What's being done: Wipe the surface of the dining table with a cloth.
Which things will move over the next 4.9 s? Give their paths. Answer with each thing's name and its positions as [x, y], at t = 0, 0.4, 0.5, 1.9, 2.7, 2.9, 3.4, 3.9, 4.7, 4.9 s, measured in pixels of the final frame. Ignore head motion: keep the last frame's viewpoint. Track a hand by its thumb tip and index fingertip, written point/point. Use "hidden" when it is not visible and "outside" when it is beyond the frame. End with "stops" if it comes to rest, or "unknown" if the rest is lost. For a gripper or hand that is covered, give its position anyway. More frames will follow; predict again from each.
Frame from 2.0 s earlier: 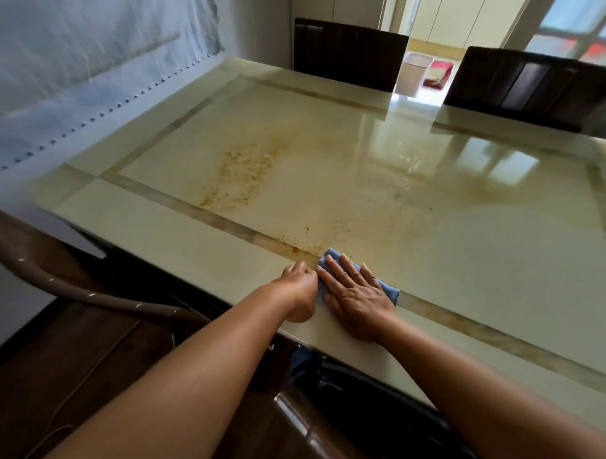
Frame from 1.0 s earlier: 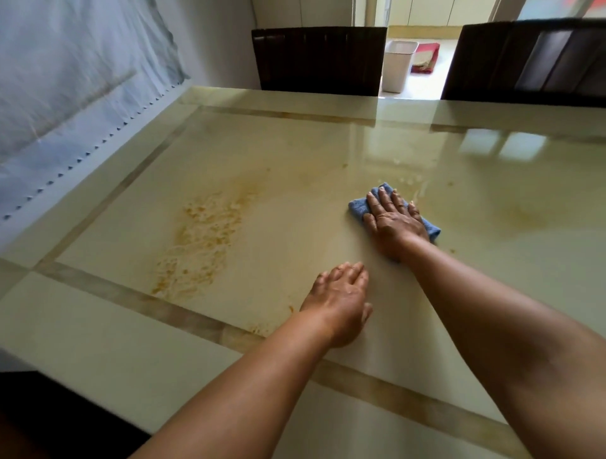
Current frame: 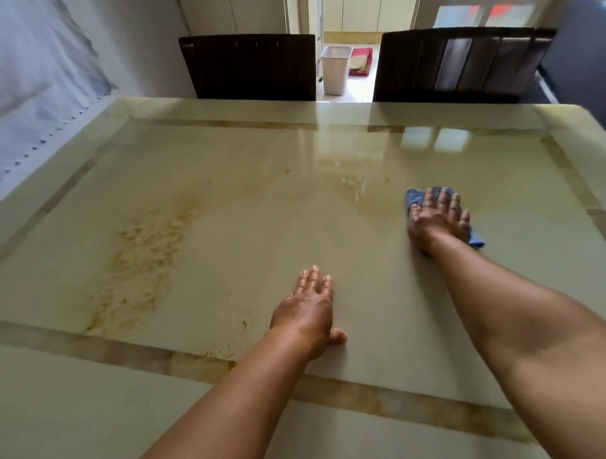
blue cleaning cloth: [437, 213] [358, 227] [344, 242] [213, 333] [291, 352] [169, 359] [214, 199] [129, 270] [115, 260] [150, 212]
left hand: [342, 325]/[329, 264] [345, 326]/[329, 265] [344, 323]/[328, 276] [128, 452]/[121, 367] [96, 435]/[115, 381] [100, 381]/[111, 359] [94, 338]/[53, 294] [80, 354]/[47, 300] outside/[16, 320] outside/[18, 315]
right hand: [414, 204]/[432, 189] [333, 231]/[335, 206] [318, 251]/[318, 222] [177, 351]/[181, 309] [255, 354]/[269, 312] [136, 389]/[131, 346] [189, 203]/[198, 186] [99, 289]/[100, 257] [92, 272]/[94, 248] [122, 217]/[138, 199]

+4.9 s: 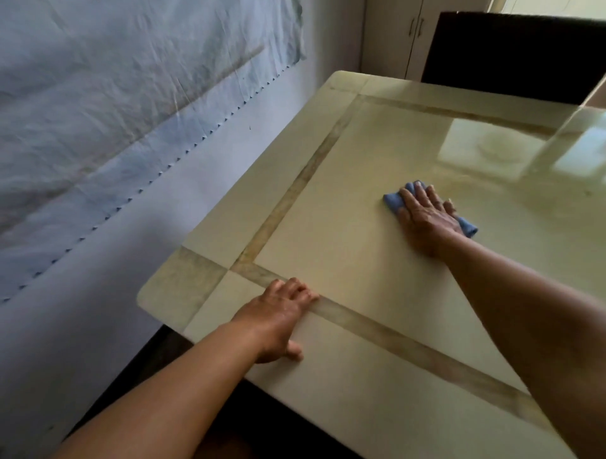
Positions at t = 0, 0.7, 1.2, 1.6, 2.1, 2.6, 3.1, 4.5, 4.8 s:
blue cleaning cloth: [422, 207] [311, 309] [275, 222] [283, 200] [296, 251] [347, 251] [479, 201] outside [535, 246]
left hand: [307, 347]/[321, 287] [277, 340]/[281, 277] [246, 281]/[245, 236] [248, 279]/[253, 236] [262, 270]/[259, 233] [327, 270]/[322, 228] [447, 246]/[437, 212] [482, 240]/[466, 203] [465, 254]/[455, 222]
right hand: [397, 206]/[402, 189] [263, 337]/[261, 290] [254, 226]/[253, 203] [263, 204]/[264, 184] [276, 264]/[274, 238] [324, 263]/[325, 233] [461, 199]/[467, 179] [604, 227]/outside [512, 248]/[519, 221]

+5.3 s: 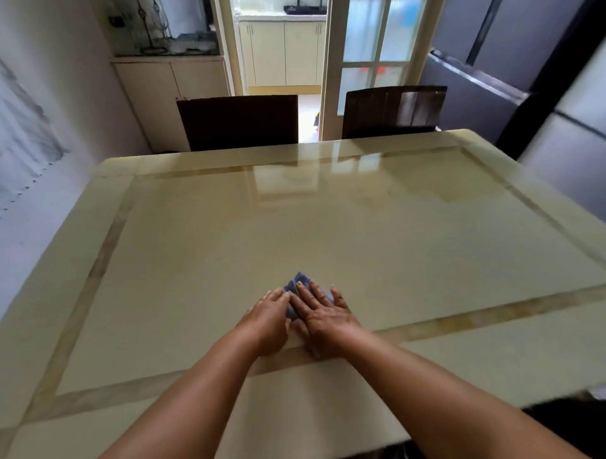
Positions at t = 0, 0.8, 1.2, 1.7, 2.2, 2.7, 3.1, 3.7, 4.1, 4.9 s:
blue cleaning cloth: [304, 294] [479, 269] [537, 275] [575, 294] [591, 248] [569, 227] [523, 197] [519, 191] [482, 176] [468, 187]
left hand: [290, 315]/[289, 285] [468, 303]/[449, 274] [558, 312]/[529, 282] outside/[597, 291] outside/[587, 243] [595, 242]/[562, 226] [544, 207]/[518, 197] [540, 203]/[514, 192] [520, 195]/[496, 182] [481, 188]/[452, 197]
right hand: [292, 317]/[289, 287] [476, 279]/[468, 255] [540, 289]/[522, 264] [588, 316]/[555, 286] [601, 264]/[576, 244] [579, 242]/[556, 224] [531, 207]/[512, 194] [526, 200]/[507, 189] [487, 179]/[470, 172] [480, 197]/[460, 190]

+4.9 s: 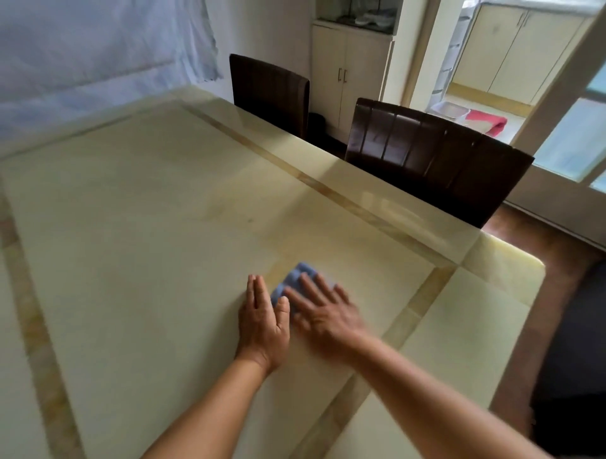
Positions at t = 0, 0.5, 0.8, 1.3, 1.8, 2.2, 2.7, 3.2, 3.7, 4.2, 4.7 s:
blue cleaning cloth: [301, 290] [312, 234] [337, 200] [238, 251] [289, 203] [272, 176] [201, 214] [260, 168] [180, 186] [220, 147] [154, 182]
left hand: [283, 297]/[256, 274] [249, 279]/[232, 255] [242, 279]/[219, 255] [235, 276]/[217, 252] [222, 252]/[212, 232] [207, 229]/[185, 213] [194, 219]/[177, 222] [193, 208]/[181, 201] [170, 191]/[159, 183] [171, 192]/[160, 184] [168, 190]/[154, 181]
right hand: [290, 312]/[285, 280] [308, 245]/[305, 220] [332, 207]/[334, 190] [234, 268]/[226, 245] [282, 208]/[285, 189] [261, 181]/[265, 167] [200, 233]/[189, 204] [248, 171]/[253, 159] [184, 201]/[167, 177] [214, 150]/[220, 137] [158, 185]/[145, 183]

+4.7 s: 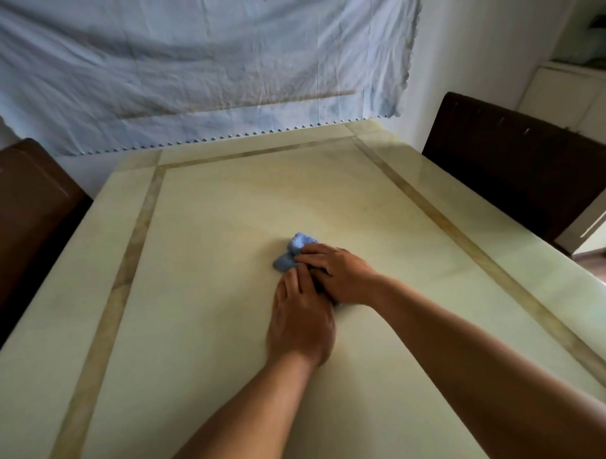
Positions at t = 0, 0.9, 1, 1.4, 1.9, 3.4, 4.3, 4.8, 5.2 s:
blue cleaning cloth: [302, 257] [404, 213] [386, 218] [406, 261] [429, 329] outside outside outside outside
left hand: [321, 286]/[305, 260] [321, 286]/[302, 254] [319, 286]/[301, 254] [319, 290]/[314, 269] [331, 292]/[318, 295] outside outside outside outside
right hand: [307, 265]/[291, 254] [394, 226]/[400, 202] [379, 230]/[377, 208] [400, 271]/[396, 247] [417, 351]/[410, 311] outside outside outside outside

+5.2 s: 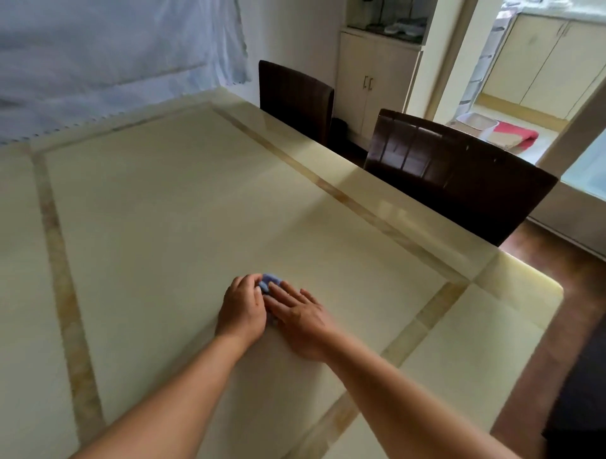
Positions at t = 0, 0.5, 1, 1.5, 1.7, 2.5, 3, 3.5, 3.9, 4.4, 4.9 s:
blue cleaning cloth: [272, 291] [359, 202] [278, 210] [206, 284] [180, 326] [154, 422] [350, 301] [300, 323] [132, 425] [30, 371] outside
left hand: [253, 287]/[257, 277] [248, 244]/[248, 233] [244, 239]/[238, 222] [185, 291]/[196, 281] [152, 335]/[173, 324] [119, 414]/[146, 404] [212, 365]/[229, 346] [187, 350]/[200, 324] [92, 389]/[117, 353] outside/[6, 300] outside
right hand: [272, 314]/[260, 286] [353, 206]/[357, 191] [274, 218]/[272, 200] [199, 314]/[187, 284] [166, 362]/[155, 328] [137, 457]/[133, 418] [350, 315]/[352, 291] [294, 339]/[297, 313] outside/[98, 445] [43, 358]/[33, 332] outside

